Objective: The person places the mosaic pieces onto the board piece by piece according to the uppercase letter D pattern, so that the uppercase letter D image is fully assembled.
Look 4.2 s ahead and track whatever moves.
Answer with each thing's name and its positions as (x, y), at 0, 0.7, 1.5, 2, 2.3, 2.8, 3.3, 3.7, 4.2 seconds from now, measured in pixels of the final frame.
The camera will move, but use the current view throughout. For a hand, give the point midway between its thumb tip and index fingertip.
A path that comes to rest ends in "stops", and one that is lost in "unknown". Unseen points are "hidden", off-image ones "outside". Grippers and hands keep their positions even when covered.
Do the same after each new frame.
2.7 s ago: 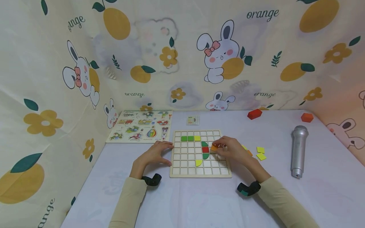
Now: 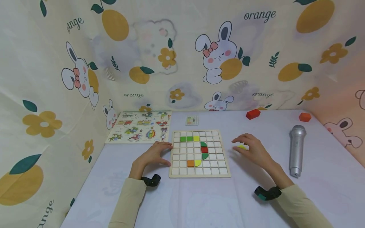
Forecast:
orange square mosaic piece: hidden (246, 153) (239, 153) (207, 157) (192, 160) (184, 163) stops
right hand: (237, 146) (247, 152) (241, 153) (209, 158) (194, 161) (186, 166) (186, 166) (186, 166) (204, 153)

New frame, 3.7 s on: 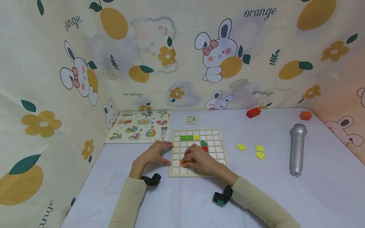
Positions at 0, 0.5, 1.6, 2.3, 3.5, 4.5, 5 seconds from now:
yellow square mosaic piece: (241, 147) (241, 147) (241, 147) (242, 146) (188, 155) (183, 155) (183, 155)
right hand: (186, 165) (204, 152) (238, 146) (243, 147) (190, 156) (188, 155) (209, 146)

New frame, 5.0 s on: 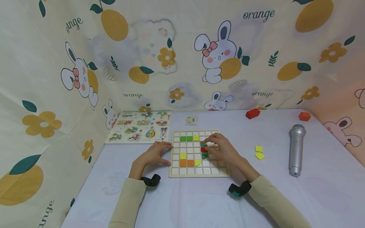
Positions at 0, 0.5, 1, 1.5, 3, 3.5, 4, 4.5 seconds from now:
yellow square mosaic piece: (259, 149) (259, 149) (259, 149) (259, 149) (216, 138) (190, 148) (183, 150) (183, 150)
right hand: (208, 146) (233, 139) (248, 139) (259, 144) (219, 138) (194, 148) (187, 151) (187, 150)

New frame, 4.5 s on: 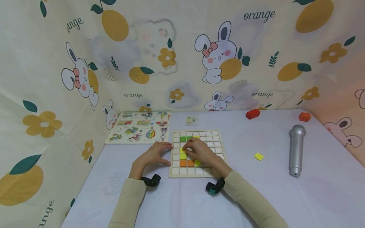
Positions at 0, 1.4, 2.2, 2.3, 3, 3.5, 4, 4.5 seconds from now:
yellow square mosaic piece: (259, 156) (259, 156) (257, 156) (257, 156) (218, 143) (191, 142) (183, 144) (183, 144)
right hand: (188, 151) (251, 148) (258, 157) (257, 158) (220, 143) (193, 142) (185, 145) (186, 145)

